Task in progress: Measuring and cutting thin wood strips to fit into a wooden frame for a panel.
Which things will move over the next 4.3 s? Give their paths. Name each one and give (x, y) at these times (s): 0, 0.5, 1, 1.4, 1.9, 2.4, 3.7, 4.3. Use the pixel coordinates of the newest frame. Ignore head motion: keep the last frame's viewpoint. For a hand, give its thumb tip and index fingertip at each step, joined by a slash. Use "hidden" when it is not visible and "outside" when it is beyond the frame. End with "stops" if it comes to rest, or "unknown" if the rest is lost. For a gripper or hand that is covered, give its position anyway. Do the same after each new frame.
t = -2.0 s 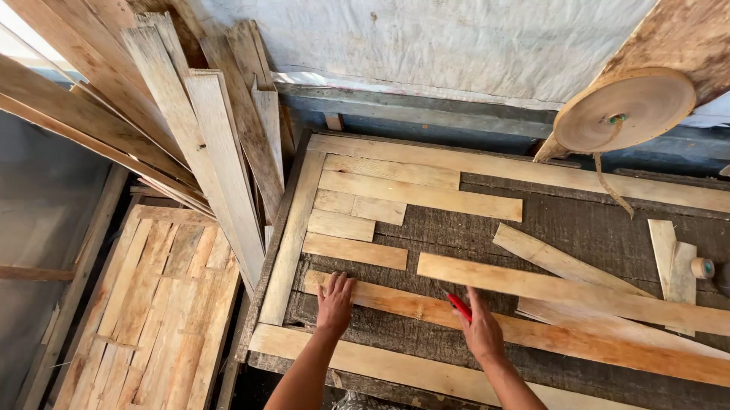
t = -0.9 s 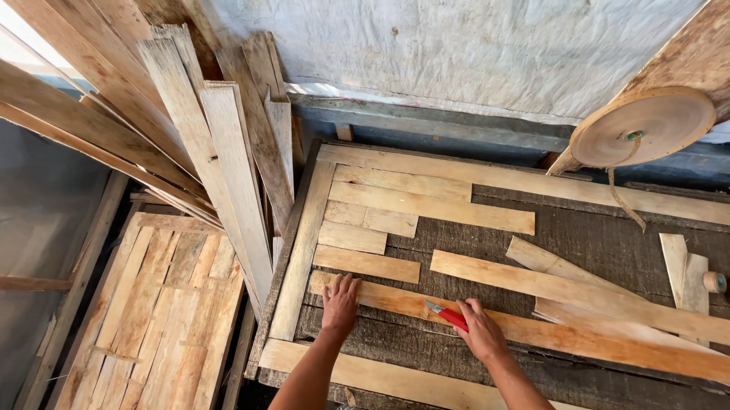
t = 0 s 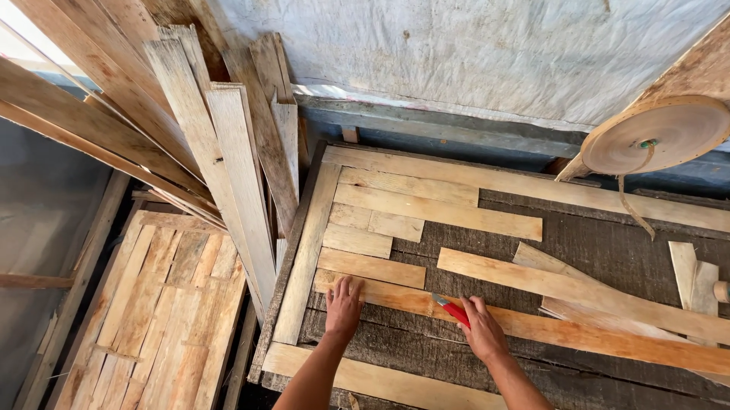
red utility knife: (455, 311) (453, 311) (454, 309) (454, 309) (460, 308) (474, 312) (465, 314) (462, 318)
left hand: (362, 302)/(361, 279) (365, 303)/(361, 279) (366, 302)/(361, 277) (365, 302)/(361, 278) (364, 302)/(360, 278) (386, 309)/(376, 280) (387, 318)/(378, 286) (383, 320)/(382, 282)
right hand: (460, 325)/(463, 297) (459, 325)/(463, 297) (461, 323)/(464, 296) (461, 323)/(464, 295) (458, 319)/(463, 294) (473, 317)/(476, 305) (468, 325)/(468, 313) (463, 330)/(466, 319)

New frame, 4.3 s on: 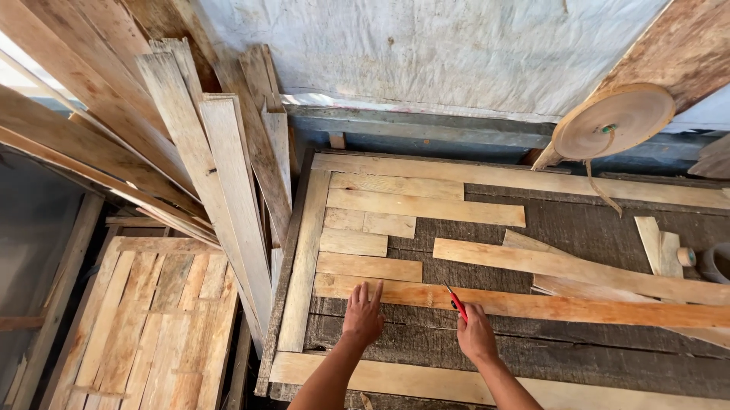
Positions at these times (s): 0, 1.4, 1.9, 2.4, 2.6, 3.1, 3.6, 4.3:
red utility knife: (459, 305) (439, 299) (441, 306) (435, 306) (432, 305) (423, 304) stops
left hand: (384, 317)/(378, 281) (393, 297)/(384, 277) (394, 292)/(383, 267) stops
right hand: (461, 316)/(462, 305) (437, 305)/(439, 297) (441, 314)/(441, 306) (438, 320)/(441, 298) (435, 320)/(442, 293) (423, 320)/(434, 292) stops

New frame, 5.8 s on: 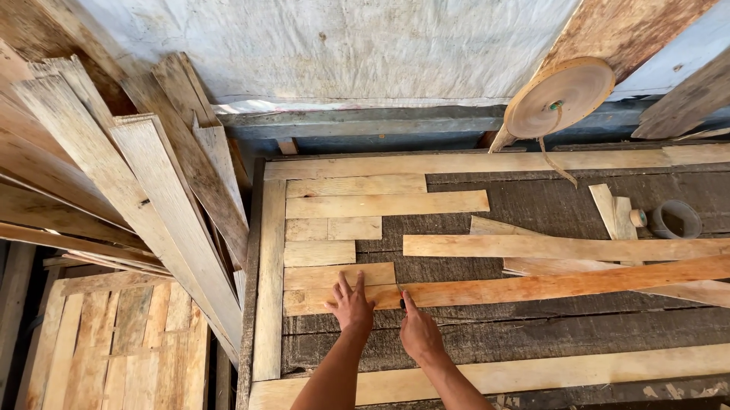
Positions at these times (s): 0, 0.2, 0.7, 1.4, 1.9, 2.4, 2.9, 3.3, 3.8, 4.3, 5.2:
right hand: (406, 319)/(409, 291) (405, 319)/(409, 291) (406, 316)/(409, 289) (403, 318)/(408, 292) (406, 343)/(412, 312) (405, 321)/(409, 292) (404, 317)/(410, 291) (404, 314)/(409, 289) (402, 329)/(407, 300) (405, 318)/(408, 292) (402, 313)/(407, 287)

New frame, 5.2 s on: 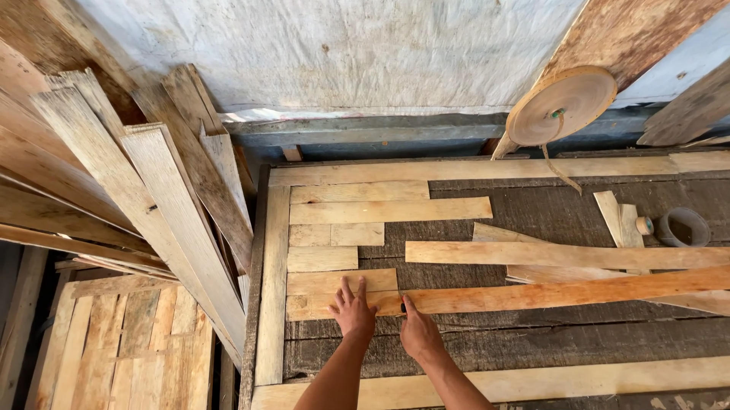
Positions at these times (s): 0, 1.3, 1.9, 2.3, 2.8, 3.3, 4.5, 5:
red utility knife: (403, 307) (405, 310) (405, 311) (406, 324) (426, 319) (419, 285) (419, 270) (416, 272)
left hand: (377, 309)/(361, 276) (376, 311)/(361, 276) (376, 311)/(362, 277) (377, 312)/(362, 279) (379, 311)/(362, 276) (382, 302)/(363, 286) (404, 303)/(377, 308) (402, 301)/(379, 313)
right hand: (405, 321)/(410, 295) (408, 326)/(412, 299) (407, 325)/(412, 299) (406, 350)/(413, 318) (423, 333)/(431, 334) (419, 298)/(429, 293) (416, 283)/(429, 283) (416, 285)/(428, 284)

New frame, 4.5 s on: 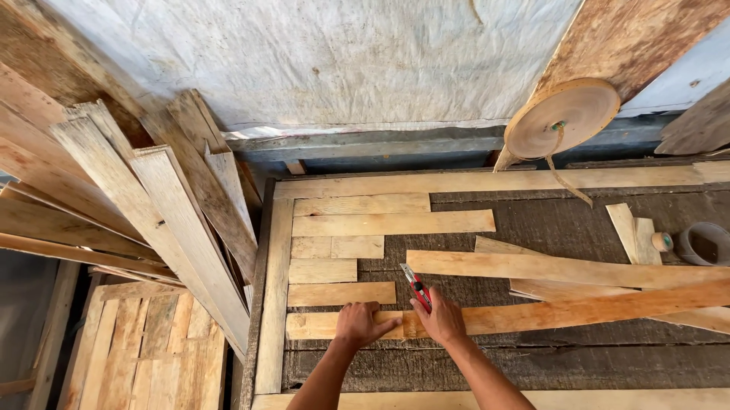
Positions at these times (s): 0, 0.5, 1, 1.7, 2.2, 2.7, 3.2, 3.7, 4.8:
red utility knife: (417, 287) (416, 289) (417, 289) (415, 310) (410, 341) (402, 343) (405, 348) (401, 342) (407, 343)
left hand: (400, 321)/(374, 324) (400, 318)/(376, 329) (401, 321)/(377, 315) (380, 336)/(376, 306) (380, 340)/(375, 308) (378, 343)/(379, 309) (365, 346)/(378, 309) (374, 346)/(377, 311) (402, 329)/(405, 337)
right hand: (414, 300)/(428, 300) (415, 302)/(428, 301) (414, 301)/(426, 301) (419, 322)/(424, 308) (417, 362)/(418, 329) (408, 369)/(412, 335) (411, 379)/(414, 342) (407, 372)/(410, 334) (408, 352)/(405, 358)

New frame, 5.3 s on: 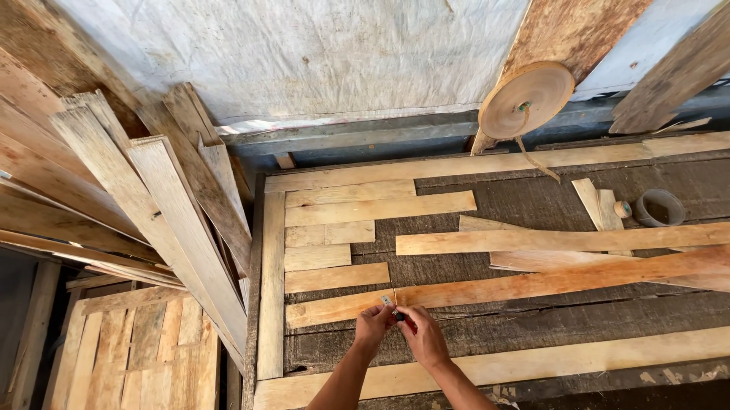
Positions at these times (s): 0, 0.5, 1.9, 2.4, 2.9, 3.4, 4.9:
left hand: (391, 303)/(395, 313) (392, 305)/(395, 314) (391, 306)/(395, 313) (377, 319)/(383, 302) (363, 320)/(380, 294) (366, 321)/(378, 292) (372, 322)/(396, 294)
right hand: (398, 325)/(399, 307) (397, 326)/(397, 315) (394, 326)/(400, 315) (414, 333)/(417, 308) (411, 339)/(410, 311) (409, 339)/(410, 310) (413, 350)/(410, 318)

